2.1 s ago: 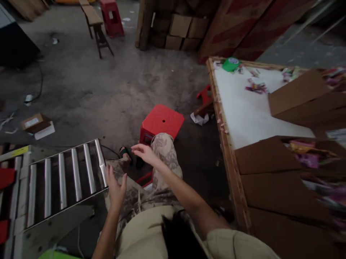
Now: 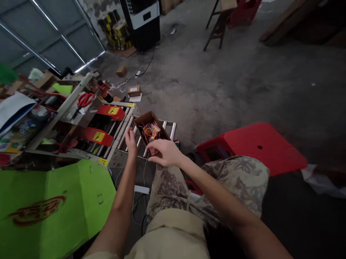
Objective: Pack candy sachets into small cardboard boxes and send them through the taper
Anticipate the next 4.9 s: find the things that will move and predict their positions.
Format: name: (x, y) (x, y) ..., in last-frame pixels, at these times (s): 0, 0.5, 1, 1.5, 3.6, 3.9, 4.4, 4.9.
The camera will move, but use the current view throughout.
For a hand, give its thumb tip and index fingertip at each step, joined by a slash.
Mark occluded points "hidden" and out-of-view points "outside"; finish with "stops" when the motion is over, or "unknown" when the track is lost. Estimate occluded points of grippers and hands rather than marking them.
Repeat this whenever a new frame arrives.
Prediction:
small cardboard box of candy sachets: (151, 132) (155, 135) (154, 141) (152, 136) hidden hidden hidden hidden
small cardboard box of candy sachets: hidden hidden hidden hidden hidden hidden (301, 159) (156, 133)
left hand: (132, 131)/(134, 127) (135, 121)/(140, 128) (145, 122)/(144, 124) (157, 136)/(153, 125) (239, 158)/(234, 152) (338, 194)/(323, 215) (223, 147)/(243, 157) (153, 144)/(156, 143)
right hand: (148, 158)/(147, 148) (145, 138)/(146, 137) (156, 133)/(151, 128) (154, 153)/(154, 138) unknown

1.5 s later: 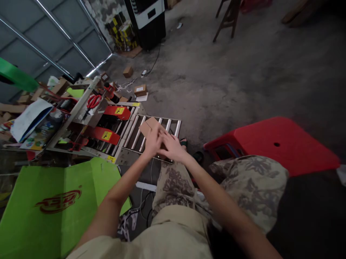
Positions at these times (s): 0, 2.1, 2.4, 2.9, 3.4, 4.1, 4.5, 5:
small cardboard box of candy sachets: hidden hidden hidden (320, 153) (159, 129) (158, 132) (155, 136) (156, 132)
left hand: (159, 132)/(156, 121) (247, 154)/(242, 147) outside (230, 143)/(252, 153) (157, 141)/(161, 139) (139, 119)/(143, 121) (149, 118)/(148, 123) (145, 121)/(142, 114)

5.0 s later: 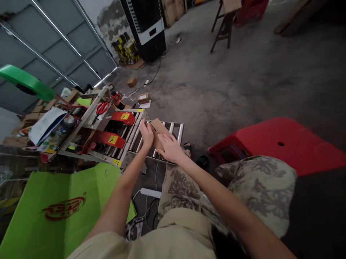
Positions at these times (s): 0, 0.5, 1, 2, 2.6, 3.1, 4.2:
small cardboard box of candy sachets: (159, 135) (154, 133) (122, 125) hidden hidden hidden hidden
small cardboard box of candy sachets: hidden hidden hidden hidden outside (159, 131) (162, 140)
left hand: (149, 125)/(147, 119) (167, 141)/(158, 130) (148, 132)/(138, 123) (228, 161)/(225, 154) (268, 138)/(298, 158) (156, 143)/(158, 144) (149, 127)/(148, 133)
right hand: (157, 150)/(157, 136) (183, 143)/(185, 137) (208, 147)/(206, 149) unknown

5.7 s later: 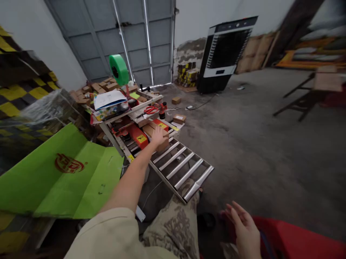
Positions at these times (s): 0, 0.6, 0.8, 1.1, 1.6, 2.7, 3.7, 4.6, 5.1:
small cardboard box of candy sachets: hidden hidden hidden hidden hidden (194, 163) (194, 167) (185, 158) hidden
left hand: (168, 137)/(162, 127) (190, 177)/(187, 169) (191, 178)/(184, 171) (191, 178)/(184, 172) (282, 236)/(283, 223) (181, 148)/(184, 150) (187, 145)/(186, 144) (194, 175)/(190, 155) (191, 166)/(191, 149)
right hand: (231, 209)/(232, 205) (224, 214)/(222, 210) outside unknown

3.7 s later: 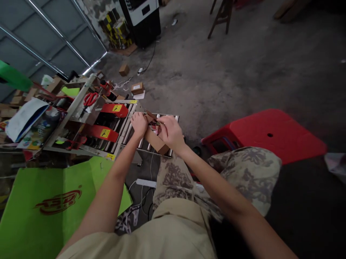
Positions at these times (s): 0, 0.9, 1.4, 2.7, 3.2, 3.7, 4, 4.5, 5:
small cardboard box of candy sachets: (157, 133) (147, 130) hidden hidden hidden hidden hidden hidden hidden
small cardboard box of candy sachets: hidden hidden hidden hidden (276, 124) (158, 126) (162, 128) (164, 132) (164, 132)
left hand: (145, 117)/(144, 117) (161, 139)/(151, 124) (157, 133)/(149, 119) outside/(345, 186) (224, 141)/(234, 148) unknown
right hand: (161, 126)/(155, 120) (181, 137)/(183, 126) (206, 144)/(205, 140) unknown

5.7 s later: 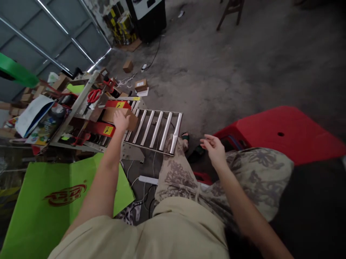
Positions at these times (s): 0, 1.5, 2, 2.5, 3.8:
small cardboard box of candy sachets: hidden hidden (243, 121) (154, 129) (160, 131)
left hand: (130, 117)/(120, 111) outside unknown

